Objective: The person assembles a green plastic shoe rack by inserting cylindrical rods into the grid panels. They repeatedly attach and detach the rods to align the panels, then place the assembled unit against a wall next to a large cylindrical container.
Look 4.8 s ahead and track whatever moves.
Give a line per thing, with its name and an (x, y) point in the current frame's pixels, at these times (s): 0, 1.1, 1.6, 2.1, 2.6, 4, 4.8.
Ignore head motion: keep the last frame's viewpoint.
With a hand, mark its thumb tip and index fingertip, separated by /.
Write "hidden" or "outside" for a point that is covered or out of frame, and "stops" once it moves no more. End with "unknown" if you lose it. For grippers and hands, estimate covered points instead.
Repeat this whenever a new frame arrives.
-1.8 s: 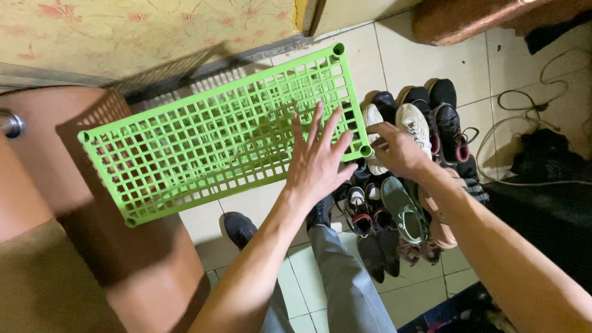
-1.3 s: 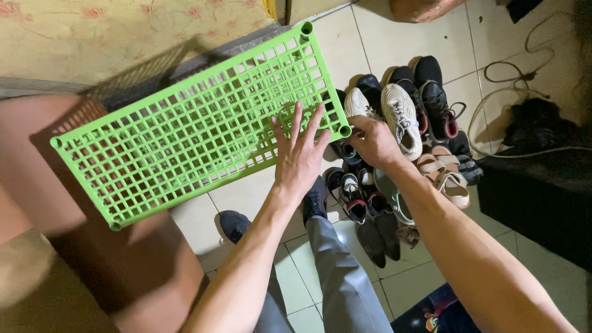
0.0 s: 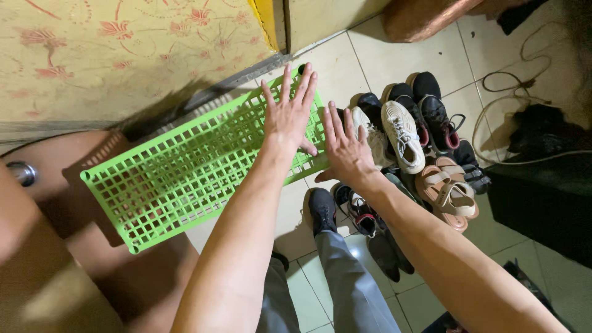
green plastic shoe rack: (211, 159) (214, 155) (212, 165) (209, 170) (201, 164) (164, 152) (160, 152)
left hand: (309, 156)/(313, 71) (146, 203)/(104, 186) (166, 208)/(134, 183) (181, 254)/(156, 198) (175, 245)/(151, 196) (152, 237)/(90, 214) (145, 241)/(96, 208)
right hand: (319, 184)/(328, 108) (318, 183)/(327, 103) (223, 207)/(222, 143) (233, 211)/(222, 147) (225, 203)/(211, 142) (108, 215)/(46, 160) (112, 221)/(48, 161)

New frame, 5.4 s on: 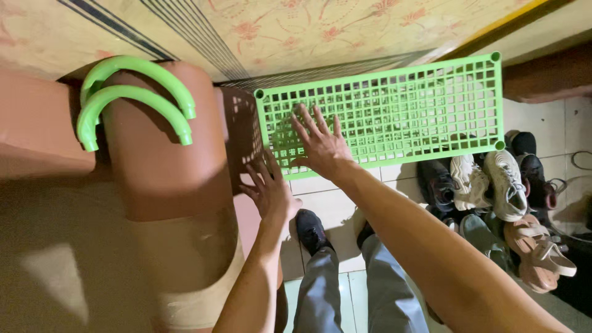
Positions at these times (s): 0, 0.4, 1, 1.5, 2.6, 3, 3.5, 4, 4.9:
green plastic shoe rack: (381, 117) (376, 111) (365, 117) (360, 118) (364, 122) (363, 122) (366, 119) (377, 101) (377, 101)
left hand: (297, 201)/(267, 151) (370, 143)/(342, 102) (451, 126)/(486, 49) (436, 121)/(484, 55) (452, 89)/(480, 53) (451, 84)/(476, 55) (449, 91)/(477, 57) (340, 159)/(331, 132) (185, 135)/(163, 137)
right hand: (291, 163)/(292, 114) (424, 137)/(450, 90) (464, 155)/(488, 83) (464, 155)/(484, 86) (492, 155)/(491, 88) (497, 150)/(489, 90) (493, 152)/(485, 90) (467, 134)/(468, 88) (310, 197)/(319, 156)

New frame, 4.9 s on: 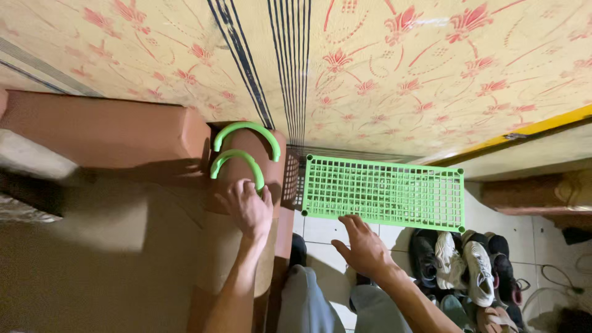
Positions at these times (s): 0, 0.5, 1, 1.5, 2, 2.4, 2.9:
green curved plastic handle: (239, 154) (366, 212) (528, 291) (468, 290) (379, 234) (330, 196) (321, 183)
left hand: (266, 188)/(252, 187) (322, 241)/(316, 230) (412, 267)/(414, 235) (368, 230)/(364, 218) (305, 253)/(294, 226) (312, 255)/(301, 227) (317, 247)/(304, 220)
right hand: (333, 242)/(342, 218) (409, 260)/(417, 227) (526, 291)/(496, 276) (465, 296)/(449, 281) (376, 241)/(383, 229) (331, 205)/(341, 190) (324, 185)/(329, 177)

